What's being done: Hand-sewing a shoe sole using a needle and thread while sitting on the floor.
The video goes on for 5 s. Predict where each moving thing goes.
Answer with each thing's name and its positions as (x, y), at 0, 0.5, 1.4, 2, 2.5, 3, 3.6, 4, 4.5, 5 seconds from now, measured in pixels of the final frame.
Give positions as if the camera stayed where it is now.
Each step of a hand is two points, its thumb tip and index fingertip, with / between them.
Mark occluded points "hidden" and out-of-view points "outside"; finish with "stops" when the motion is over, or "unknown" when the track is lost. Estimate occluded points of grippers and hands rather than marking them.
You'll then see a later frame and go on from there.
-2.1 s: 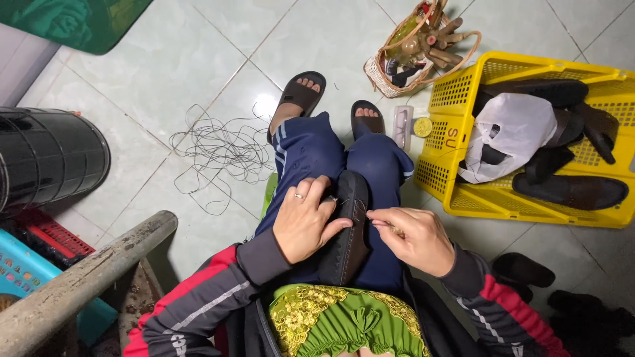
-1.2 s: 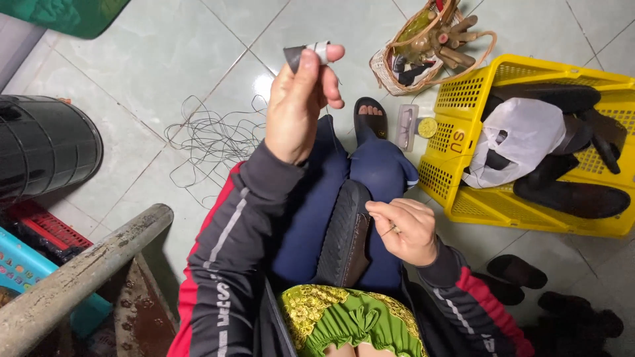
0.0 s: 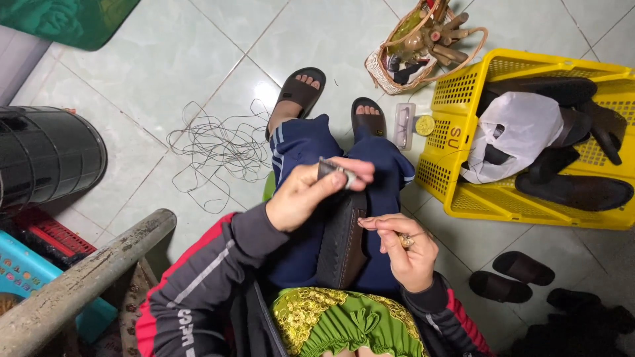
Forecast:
dark brown sandal with black sole: (343, 238) (343, 218) (338, 244) (338, 244) (338, 244) (338, 244) (333, 247) (334, 244) (331, 248) (328, 248)
wooden-handled sewing awl: (405, 240) (400, 214) (414, 229) (393, 218) (391, 215) (433, 215) hidden hidden hidden hidden
strand of sewing thread: (357, 210) (344, 205) (325, 198) hidden hidden (379, 215) hidden hidden hidden hidden
left hand: (347, 174)/(370, 171) (333, 59)/(343, 95) (256, 167)/(237, 142) (318, 172)/(347, 182) (333, 89)/(358, 91) (274, 131)/(289, 131) (345, 242)/(342, 177) (346, 242)/(351, 183) stops
right hand: (384, 227)/(377, 226) (383, 202)/(377, 200) (396, 216)/(388, 214) (374, 211)/(369, 207) (373, 206)/(368, 202) (417, 213)/(431, 193) (375, 232)/(357, 215) (376, 232)/(356, 214) (358, 227)/(351, 208) (372, 229)/(352, 210)

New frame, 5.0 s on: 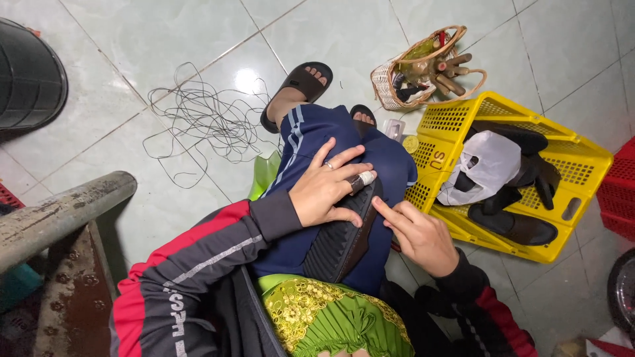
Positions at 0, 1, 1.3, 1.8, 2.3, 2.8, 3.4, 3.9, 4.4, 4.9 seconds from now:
wooden-handled sewing awl: hidden hidden hidden hidden (396, 232) (398, 219) (377, 252) (400, 251) (394, 227) (428, 242)
strand of sewing thread: hidden hidden hidden hidden (380, 218) (382, 203) (353, 196) (356, 208) (359, 221) (358, 208)
left hand: (363, 229)/(372, 177) (353, 196)/(362, 191) (359, 213)/(362, 190) (375, 223)/(379, 190) (358, 222)/(356, 204) (357, 216)/(351, 204) (340, 196)/(338, 171) (349, 212)/(367, 235) (313, 251)/(328, 266) (271, 164)/(267, 136)
right hand: (388, 220)/(375, 199) (373, 217)/(374, 201) (374, 216)/(376, 201) (441, 246)/(421, 217) (378, 231)/(378, 232) (389, 204)/(388, 203) (365, 243)/(361, 243) (385, 244)/(383, 244) (383, 222)/(383, 228) (419, 231)/(418, 228)

